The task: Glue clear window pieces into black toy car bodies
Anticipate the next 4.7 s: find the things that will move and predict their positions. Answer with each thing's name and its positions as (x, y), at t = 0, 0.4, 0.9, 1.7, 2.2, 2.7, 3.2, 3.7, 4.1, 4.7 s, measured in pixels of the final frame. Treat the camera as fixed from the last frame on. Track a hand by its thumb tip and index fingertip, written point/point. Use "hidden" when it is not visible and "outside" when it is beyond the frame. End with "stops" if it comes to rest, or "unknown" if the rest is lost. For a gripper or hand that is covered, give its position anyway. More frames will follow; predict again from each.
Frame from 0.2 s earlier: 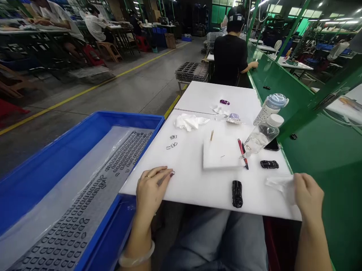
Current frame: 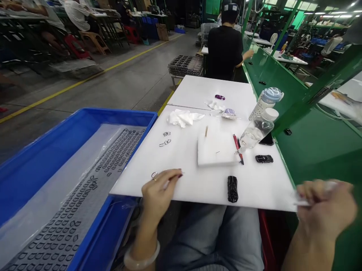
small white wiping tissue: (265, 187) (239, 203) (244, 198) (254, 187) (249, 193) (248, 195) (244, 194) (243, 194) (277, 177) (269, 182)
black-edged clear window piece: (182, 174) (240, 192) (238, 191) (232, 186) (238, 191) (240, 190) hidden hidden hidden hidden
left hand: (177, 175)/(182, 174) (226, 198)/(236, 196) (227, 195)/(227, 190) (226, 192)/(224, 188) (231, 194)/(233, 192) (235, 197)/(238, 192) (229, 196)/(231, 187) stops

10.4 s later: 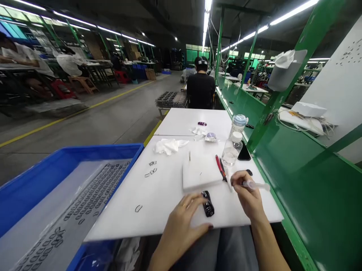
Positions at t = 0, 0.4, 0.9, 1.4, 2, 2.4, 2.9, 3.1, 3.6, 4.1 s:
glue syringe: (250, 184) (236, 194) (236, 194) (234, 194) (235, 197) (238, 199) (238, 201) (236, 203) (233, 208) (215, 167)
right hand: (235, 181)/(231, 180) (228, 191)/(227, 198) (250, 182)/(233, 202) (248, 183)/(232, 201) (253, 192)/(232, 206) (258, 195)/(234, 207) (256, 196)/(234, 207) (252, 201)/(232, 210) (244, 205)/(228, 214) (227, 162)/(212, 173)

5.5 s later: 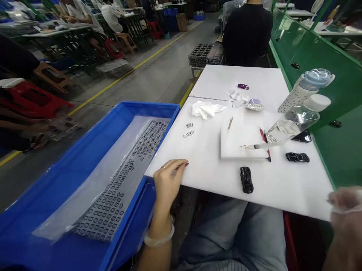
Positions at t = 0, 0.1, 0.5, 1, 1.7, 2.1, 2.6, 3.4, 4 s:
small white wiping tissue: (289, 196) (289, 198) (252, 205) (269, 195) (258, 202) (248, 199) (270, 187) (256, 185) (257, 187)
black-edged clear window piece: (186, 163) (211, 173) (251, 191) (246, 192) (250, 198) (248, 196) (242, 191) (251, 184) hidden
left hand: (188, 164)/(191, 164) (207, 172)/(211, 173) (245, 193)/(252, 186) (245, 194)/(245, 188) (249, 201)/(246, 195) (250, 200)/(245, 194) (246, 194)/(241, 187) (249, 185)/(252, 181) (245, 188)/(247, 175)

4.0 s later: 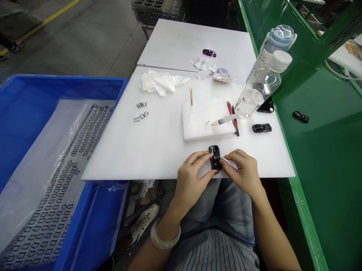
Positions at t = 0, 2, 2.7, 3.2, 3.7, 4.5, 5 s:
black toy car body: (300, 117) (310, 133) (220, 159) (218, 161) (220, 165) stops
glue syringe: (226, 119) (226, 119) (226, 119) (286, 142) (274, 165) (259, 160) (262, 166)
small white wiping tissue: (228, 163) (251, 138) stops
right hand: (223, 160)/(223, 161) (319, 135)/(319, 127) (230, 146)/(238, 136) (266, 140)/(257, 140) (278, 156)/(255, 171) (291, 150)/(256, 170) (290, 166)/(255, 177)

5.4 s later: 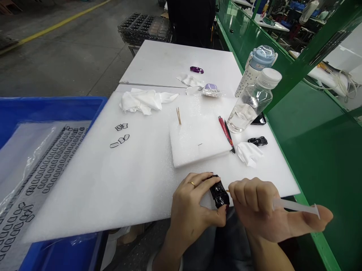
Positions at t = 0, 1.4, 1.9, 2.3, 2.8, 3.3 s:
black toy car body: (219, 192) (220, 194) (213, 186) (214, 187) (214, 187) hidden
glue syringe: (277, 202) (330, 140) (230, 138) stops
small white wiping tissue: (249, 153) (249, 153) (249, 153) (279, 187) (247, 198) (223, 209)
left hand: (217, 203)/(220, 180) (216, 205)/(221, 183) (208, 195)/(222, 178) (248, 186)/(247, 163) (256, 203)/(241, 207) (227, 234)/(211, 186)

